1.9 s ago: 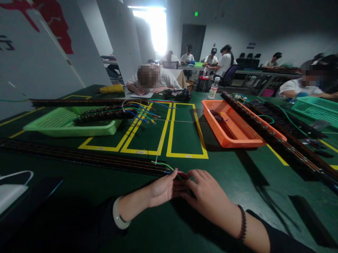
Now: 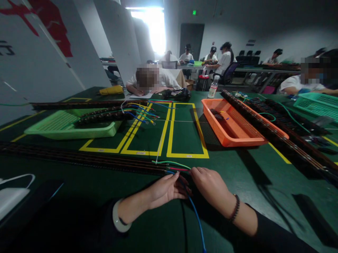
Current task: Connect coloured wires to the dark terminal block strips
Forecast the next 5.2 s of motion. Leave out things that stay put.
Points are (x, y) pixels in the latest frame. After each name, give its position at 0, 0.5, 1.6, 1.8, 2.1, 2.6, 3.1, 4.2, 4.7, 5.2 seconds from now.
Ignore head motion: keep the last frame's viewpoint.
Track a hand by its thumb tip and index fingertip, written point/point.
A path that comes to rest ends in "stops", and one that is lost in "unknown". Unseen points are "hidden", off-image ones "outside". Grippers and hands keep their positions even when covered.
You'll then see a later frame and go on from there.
long dark terminal strip with copper rails and coloured wires: (87, 158) (89, 157) (80, 157) (80, 157) (75, 159) (71, 158) (98, 168) (89, 171) (200, 141) (247, 122)
left hand: (180, 173)/(185, 181) (180, 174)/(183, 178) (183, 180)/(185, 196) (184, 181)/(187, 195) (184, 183)/(186, 199) (182, 183)/(190, 181) (181, 183)/(187, 176) (178, 183)/(186, 178) (181, 187)/(187, 180) (181, 189)/(185, 183)
right hand: (196, 177)/(193, 178) (186, 183)/(189, 178) (204, 192)/(192, 186) (194, 179)/(189, 174) (167, 171)/(172, 163) (173, 164)/(171, 156) (208, 173)/(203, 156) (177, 192)/(177, 172) outside/(312, 219) (307, 172)/(313, 174)

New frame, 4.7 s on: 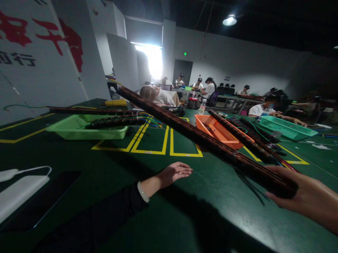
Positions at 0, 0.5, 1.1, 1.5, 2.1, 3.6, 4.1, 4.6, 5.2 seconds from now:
long dark terminal strip with copper rails and coloured wires: (198, 136) (226, 129) (222, 124) (223, 126) (219, 131) stops
shorter dark terminal strip with green lead and coloured wires: (110, 124) (110, 124) (110, 124) (110, 124) (110, 124) (113, 124) (113, 115) (132, 145) (131, 165)
right hand: (268, 192)/(258, 169) (259, 153)/(263, 155) (240, 140)/(248, 143) (235, 144)/(243, 148) (198, 138)/(200, 131) (133, 127)/(133, 119) (134, 121)/(136, 113) (161, 149)/(160, 140) (158, 175)/(159, 159)

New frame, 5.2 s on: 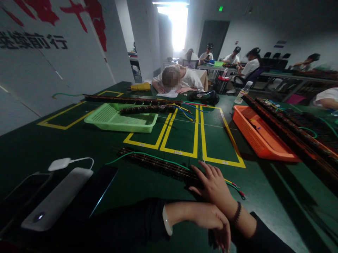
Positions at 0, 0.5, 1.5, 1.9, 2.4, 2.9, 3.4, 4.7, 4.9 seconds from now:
left hand: (218, 233)/(228, 246) (225, 211)/(232, 214) (224, 199)/(220, 193) (223, 198)/(219, 193) (223, 195)/(222, 192) (219, 185)/(222, 187) (214, 180)/(216, 183) (212, 178)/(221, 182) (213, 178)/(221, 183)
right hand: (193, 186)/(193, 167) (219, 188)/(216, 177) (221, 186)/(215, 183) (221, 185)/(218, 183) (217, 187)/(215, 186) (218, 188)/(214, 187) (221, 195)/(215, 188) (220, 197)/(219, 194) (223, 194)/(221, 192)

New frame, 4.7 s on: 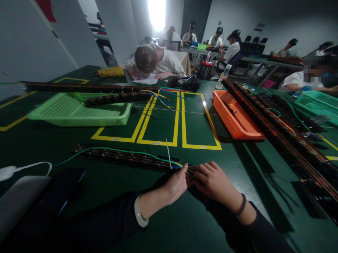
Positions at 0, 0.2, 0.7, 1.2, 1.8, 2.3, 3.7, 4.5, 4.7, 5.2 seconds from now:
shorter dark terminal strip with green lead and coloured wires: (129, 158) (129, 158) (129, 158) (129, 158) (125, 155) stops
left hand: (189, 164)/(197, 167) (190, 165)/(197, 168) (191, 166)/(197, 170) (190, 164)/(197, 170) (188, 160)/(193, 163) (187, 161)/(191, 164) (185, 159)/(195, 164) (183, 158)/(192, 168) stops
right hand: (196, 181)/(196, 179) (200, 178)/(198, 176) (206, 164)/(197, 159) (204, 166)/(197, 158) (198, 174)/(190, 167) (200, 173)/(193, 167) (202, 178)/(195, 170) (205, 168)/(197, 161) (203, 169)/(196, 162) (199, 177)/(191, 170)

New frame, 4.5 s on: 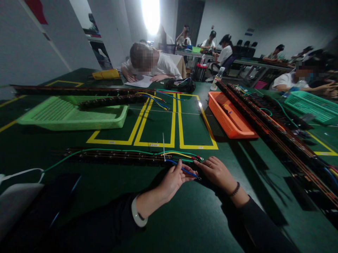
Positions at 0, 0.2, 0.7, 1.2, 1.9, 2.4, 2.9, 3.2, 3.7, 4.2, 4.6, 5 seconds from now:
left hand: (181, 159)/(190, 168) (181, 158)/(191, 169) (180, 159)/(190, 167) (188, 164)/(194, 175) (193, 169)/(197, 183) (188, 165)/(196, 175) (183, 160)/(187, 163) (182, 160)/(185, 164) (181, 159)/(190, 163) stops
right hand: (202, 168)/(194, 161) (201, 169)/(193, 163) (197, 177)/(189, 170) (197, 172)/(190, 166) (188, 163)/(185, 151) (180, 164)/(185, 163) (184, 166)/(180, 163) (185, 171)/(179, 165) (192, 174)/(191, 171) (196, 173)/(188, 167) stops

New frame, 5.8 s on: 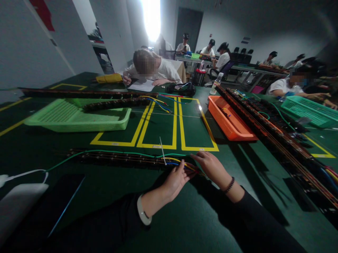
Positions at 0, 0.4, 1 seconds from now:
right hand: (198, 162)/(191, 156) (195, 161)/(190, 157) (199, 165)/(195, 165)

